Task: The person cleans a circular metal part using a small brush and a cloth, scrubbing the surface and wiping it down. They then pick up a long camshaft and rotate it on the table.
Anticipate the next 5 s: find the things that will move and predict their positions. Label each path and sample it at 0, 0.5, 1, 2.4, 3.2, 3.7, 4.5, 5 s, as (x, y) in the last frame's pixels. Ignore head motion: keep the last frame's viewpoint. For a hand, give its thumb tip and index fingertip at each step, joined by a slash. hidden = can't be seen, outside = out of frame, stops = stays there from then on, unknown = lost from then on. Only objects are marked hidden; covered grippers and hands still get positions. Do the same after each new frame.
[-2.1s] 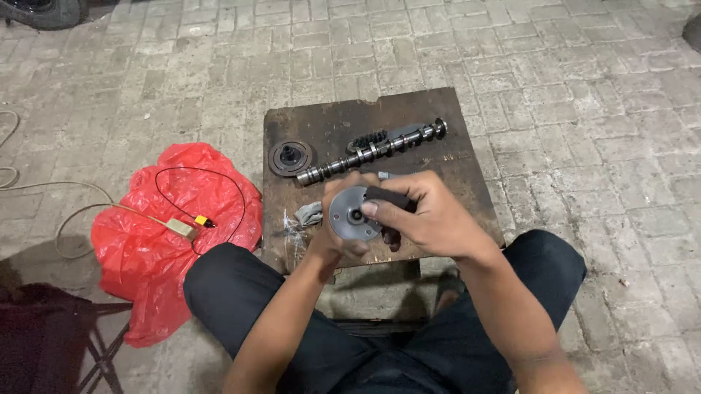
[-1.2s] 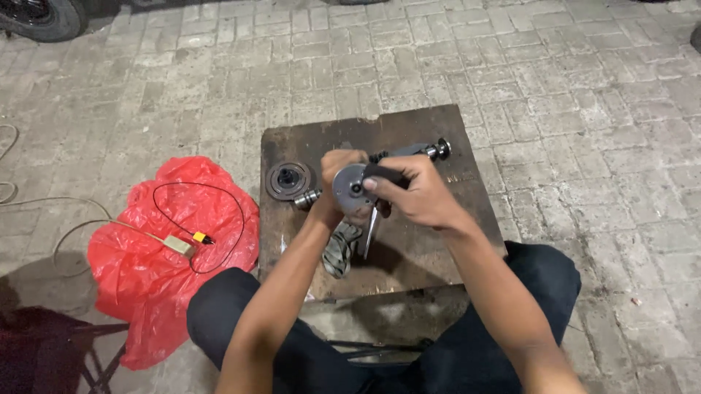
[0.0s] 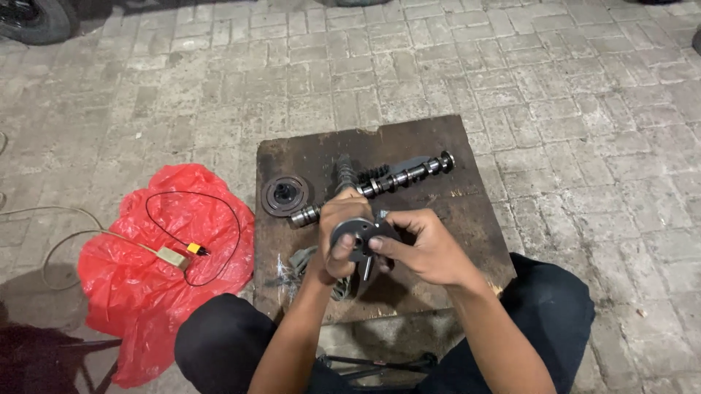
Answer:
camshaft with round metal flange: (355, 232) (369, 248) (370, 253) (378, 268) (383, 234) (372, 249) (360, 248) (386, 251)
dark piece of sandpaper: (383, 231) (395, 227) (395, 234) (409, 258) (418, 217) (405, 246) (398, 239) (414, 216)
left hand: (351, 237)/(370, 234) (372, 259)/(384, 254) (368, 262)/(380, 256) (366, 254)/(403, 259) (370, 283)/(399, 219) (338, 249)/(382, 246) (318, 231)/(363, 244) (353, 230)/(389, 243)
right hand: (367, 242)/(382, 256) (380, 227)/(393, 260) (377, 239)/(393, 271) (394, 275)/(415, 281) (396, 217)/(404, 242) (389, 254)/(402, 254) (379, 247)/(392, 264) (399, 212)/(408, 247)

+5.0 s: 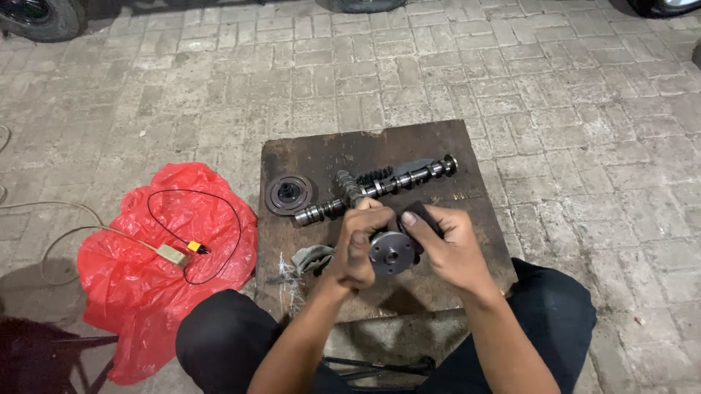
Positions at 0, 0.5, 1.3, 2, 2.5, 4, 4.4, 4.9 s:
camshaft with round metal flange: (390, 252) (362, 244) (378, 240) (376, 240) (368, 232) stops
dark piece of sandpaper: (418, 218) (414, 238) (405, 223) (405, 224) (400, 235) (386, 230) (393, 230) (382, 250)
left hand: (358, 230)/(392, 244) (314, 208)/(367, 240) (393, 225)/(394, 219) (355, 235)/(383, 236) (341, 224)/(377, 230) (322, 211)/(371, 229) (332, 213)/(379, 232) (326, 214)/(375, 233)
right hand: (404, 214)/(412, 248) (403, 249)/(402, 233) (392, 222)/(400, 228) (394, 220)/(386, 242) (385, 233)/(389, 243) (394, 240)/(384, 235) (392, 252)/(387, 245) (375, 263)/(378, 250)

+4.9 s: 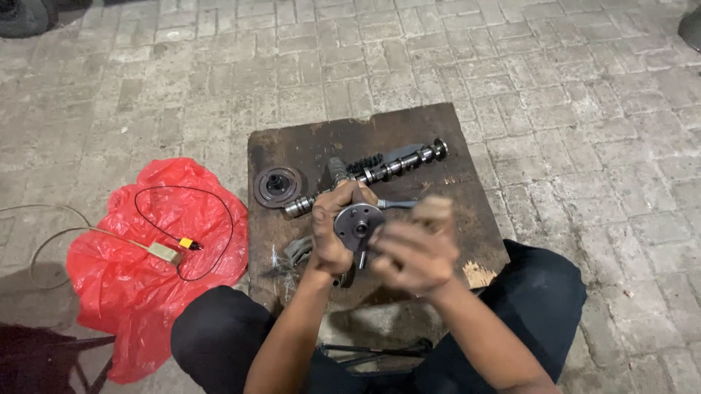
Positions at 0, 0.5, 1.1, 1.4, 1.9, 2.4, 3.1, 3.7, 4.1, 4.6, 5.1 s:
camshaft with round metal flange: (358, 224) (364, 228) (356, 218) (341, 211) (351, 217) (350, 219) (366, 224) (357, 220) (356, 218) (361, 219) (359, 223)
dark piece of sandpaper: (376, 240) (366, 255) (428, 190) (383, 215) (379, 217) (380, 226) (394, 219) (380, 227) (378, 231) (387, 221) (418, 199)
left hand: (317, 206)/(368, 223) (319, 209)/(373, 227) (306, 200)/(368, 215) (285, 199)/(353, 206) (311, 208)/(369, 207) (308, 203)/(366, 212) (340, 215)/(377, 219) (324, 209)/(371, 215) (360, 206)/(372, 212) (329, 211)/(372, 215) (313, 207)/(368, 219)
right hand: (369, 253)/(372, 240) (368, 261)/(361, 269) (425, 191)/(412, 185) (400, 227)/(384, 218) (379, 212)/(373, 226) (374, 226)/(372, 236) (388, 212)/(392, 244) (380, 218)/(384, 240) (380, 220)/(378, 237) (393, 201)/(387, 238) (427, 173)/(418, 211)

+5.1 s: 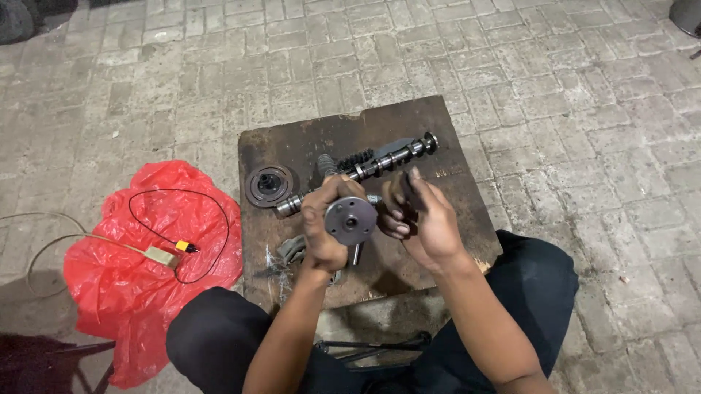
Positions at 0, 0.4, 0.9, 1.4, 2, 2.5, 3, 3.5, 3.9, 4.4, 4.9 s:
camshaft with round metal flange: (349, 219) (341, 217) (320, 210) (323, 211) (345, 215) (364, 218) (364, 225) (358, 221) (365, 204) (376, 225) (346, 206)
dark piece of sandpaper: (409, 193) (436, 203) (384, 215) (358, 224) (368, 225) (380, 225) (391, 218) (391, 200) (392, 196) (391, 198) (392, 216)
left hand: (302, 205)/(359, 215) (291, 201)/(357, 211) (260, 198)/(331, 203) (265, 199)/(334, 201) (304, 237)/(360, 208) (332, 244)/(375, 207) (326, 239)/(374, 217) (308, 216)/(369, 204) (362, 208)/(361, 173) (386, 227)/(395, 205) (374, 180)/(359, 192)
right hand: (416, 166)/(408, 205) (490, 170)/(429, 218) (376, 213)/(384, 219) (359, 222)/(362, 226) (351, 233)/(369, 206) (351, 220)/(367, 199) (380, 201)/(372, 208) (393, 198)/(397, 202) (389, 202)/(395, 202) (390, 205)/(406, 205) (381, 224)/(385, 215)

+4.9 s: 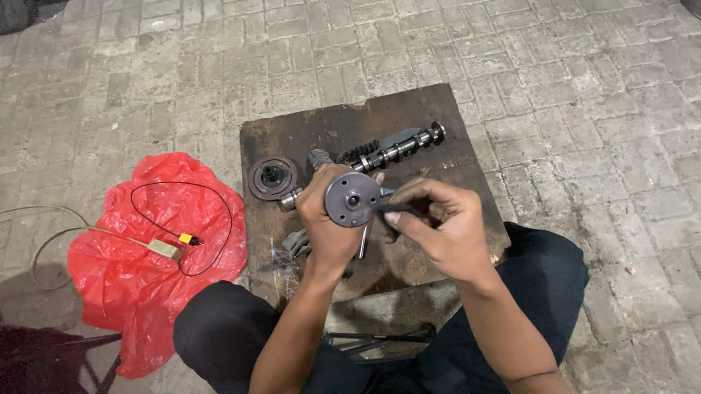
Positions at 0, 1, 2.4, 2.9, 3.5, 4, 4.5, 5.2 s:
dark piece of sandpaper: (399, 209) (385, 222) (385, 219) (386, 223) (389, 229) (378, 228) (379, 230) (398, 213)
right hand: (387, 218)/(391, 208) (375, 232)/(388, 204) (381, 223)/(391, 203) (367, 231)/(384, 203) (377, 232)/(392, 203) (378, 215)/(385, 207) (375, 218)/(381, 204) (399, 232)/(406, 231)

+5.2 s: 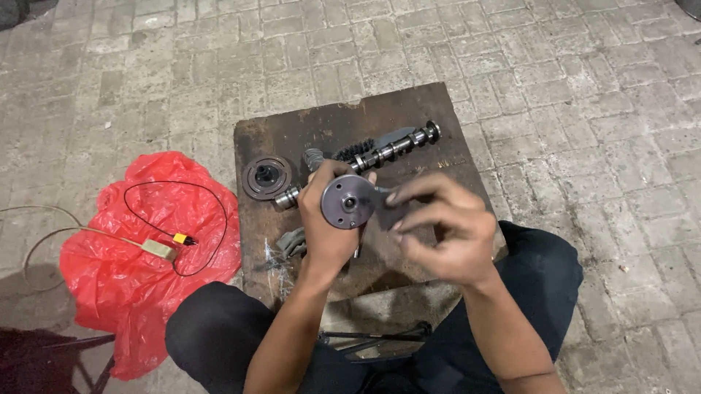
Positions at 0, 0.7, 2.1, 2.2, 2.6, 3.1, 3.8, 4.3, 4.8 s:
dark piece of sandpaper: (391, 211) (374, 215) (375, 210) (379, 206) (386, 206) (390, 204) (384, 204) (386, 215) (378, 217)
right hand: (392, 230)/(399, 229) (370, 233)/(383, 199) (360, 221)/(377, 209) (361, 211)/(378, 211) (364, 210)/(378, 209) (373, 199)/(381, 215) (367, 206)/(379, 212) (370, 224)/(378, 208) (374, 227)/(385, 213)

